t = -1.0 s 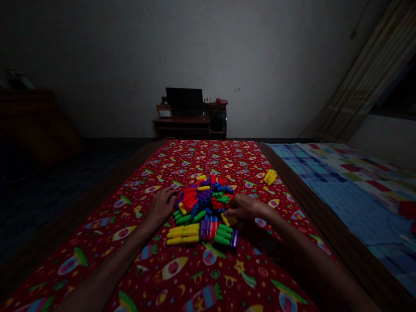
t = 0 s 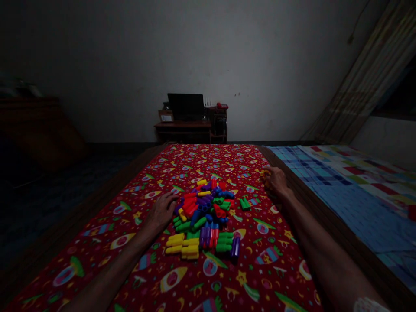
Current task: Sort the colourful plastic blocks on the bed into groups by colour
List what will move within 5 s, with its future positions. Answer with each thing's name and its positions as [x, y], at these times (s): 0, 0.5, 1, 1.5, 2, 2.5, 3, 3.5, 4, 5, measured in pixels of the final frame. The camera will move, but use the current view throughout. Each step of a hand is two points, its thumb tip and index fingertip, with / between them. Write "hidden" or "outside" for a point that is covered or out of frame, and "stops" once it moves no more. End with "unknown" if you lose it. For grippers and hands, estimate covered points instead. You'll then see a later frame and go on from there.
yellow plastic block: [264, 172] [271, 178] [271, 178] [271, 178] [271, 178] hidden hidden hidden hidden hidden
yellow plastic block: hidden hidden hidden [219, 187] [243, 173] [264, 175] [260, 186] stops
yellow plastic block: [204, 193] [204, 193] [204, 193] [204, 193] [204, 193] [204, 193] [204, 193] [203, 195] [215, 178] hidden
right hand: [267, 176]/[263, 170] [253, 176]/[247, 172] [218, 183]/[221, 192] [222, 187]/[216, 188] [243, 175]/[244, 179] [262, 175]/[261, 173] [205, 198]/[198, 197] [203, 200]/[203, 196] [217, 180]/[216, 182] [254, 187]/[253, 191]

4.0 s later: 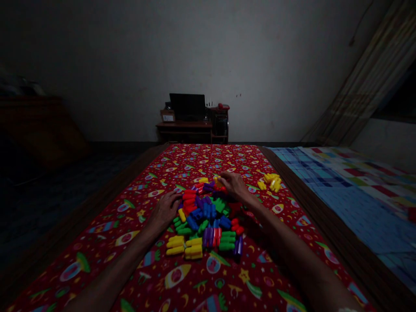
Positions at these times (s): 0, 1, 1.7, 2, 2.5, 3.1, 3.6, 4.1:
yellow plastic block: [203, 180] [203, 180] [203, 180] [212, 178] [271, 176] hidden hidden hidden
yellow plastic block: [194, 248] [194, 248] [194, 248] [194, 248] [194, 248] [194, 248] [190, 247] [185, 246]
right hand: [220, 179]/[218, 181] [256, 187]/[254, 190] [205, 184]/[202, 184] [216, 184]/[213, 175] [271, 176]/[272, 174] [228, 191]/[225, 194] [190, 268]/[177, 262] [199, 254]/[187, 251]

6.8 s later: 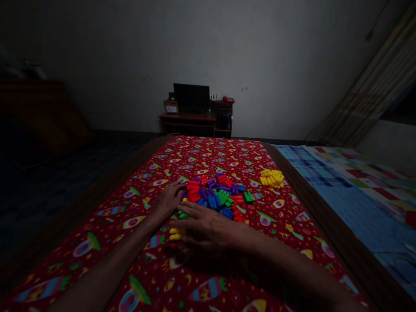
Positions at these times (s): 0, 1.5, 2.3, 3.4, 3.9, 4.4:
yellow plastic block: [176, 233] [269, 174] [271, 174] hidden hidden hidden
yellow plastic block: [185, 201] [185, 201] hidden [272, 175] hidden hidden
right hand: [189, 235]/[176, 224] [271, 175]/[268, 171] unknown

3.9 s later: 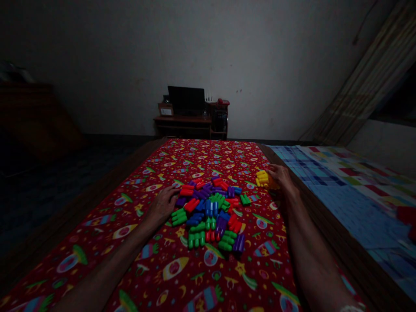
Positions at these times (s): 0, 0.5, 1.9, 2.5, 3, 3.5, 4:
purple plastic block: [231, 192] [231, 192] [235, 175] [237, 175] stops
purple plastic block: hidden hidden [204, 194] [204, 194] [206, 195] [236, 179] [238, 178]
right hand: [266, 171]/[266, 166] [237, 165]/[233, 172] [235, 175]/[233, 176] [232, 178]/[230, 176] [212, 199]/[209, 198] [239, 183]/[241, 178] [206, 200]/[206, 198]

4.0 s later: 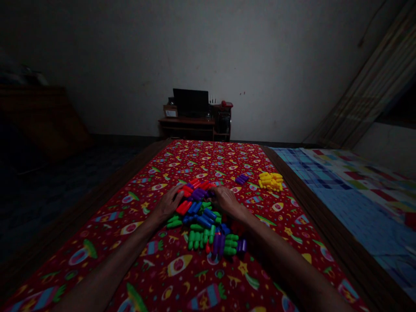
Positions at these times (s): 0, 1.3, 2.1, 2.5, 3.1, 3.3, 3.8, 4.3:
purple plastic block: [211, 193] hidden hidden [237, 181] stops
purple plastic block: [198, 194] [198, 194] [198, 194] [199, 196] [199, 196] [201, 196] [234, 178] [243, 176]
purple plastic block: hidden hidden [179, 194] [186, 196] [190, 195] [190, 195] [189, 193] [188, 192]
left hand: [183, 192]/[186, 187] [184, 192]/[187, 187] [184, 193]/[183, 179] [192, 200]/[194, 200] [188, 196]/[191, 201] [191, 196]/[191, 201] [186, 193]/[188, 194] [186, 192]/[189, 192]
right hand: [209, 200]/[209, 198] [218, 185]/[213, 186] [221, 189]/[213, 187] [209, 195]/[203, 196] [210, 195]/[205, 199] [203, 196]/[201, 191] [233, 177]/[234, 185] [241, 178]/[240, 178]

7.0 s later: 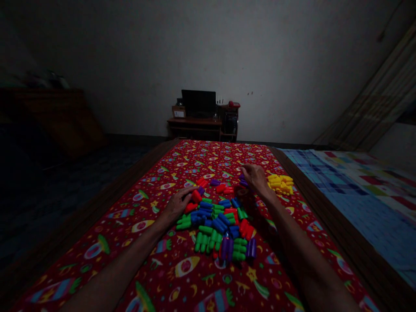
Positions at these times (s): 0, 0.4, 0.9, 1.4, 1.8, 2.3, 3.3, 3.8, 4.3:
purple plastic block: [201, 191] [202, 191] [244, 178] [247, 179] hidden hidden hidden hidden hidden
purple plastic block: [214, 183] [214, 183] [214, 183] [214, 183] [231, 166] [252, 174] [251, 176] hidden hidden
purple plastic block: hidden hidden hidden hidden hidden hidden [195, 198] [199, 188] [253, 173]
red plastic block: [196, 196] [196, 196] [196, 196] [196, 196] [196, 196] [196, 196] [205, 191] [208, 194] [212, 197]
right hand: [241, 169]/[239, 172] [208, 198]/[201, 196] [247, 177]/[247, 178] [218, 182]/[218, 181] [231, 170]/[230, 169] [253, 168]/[253, 176] [204, 192]/[203, 194] [203, 191]/[200, 182] [257, 173]/[255, 169]

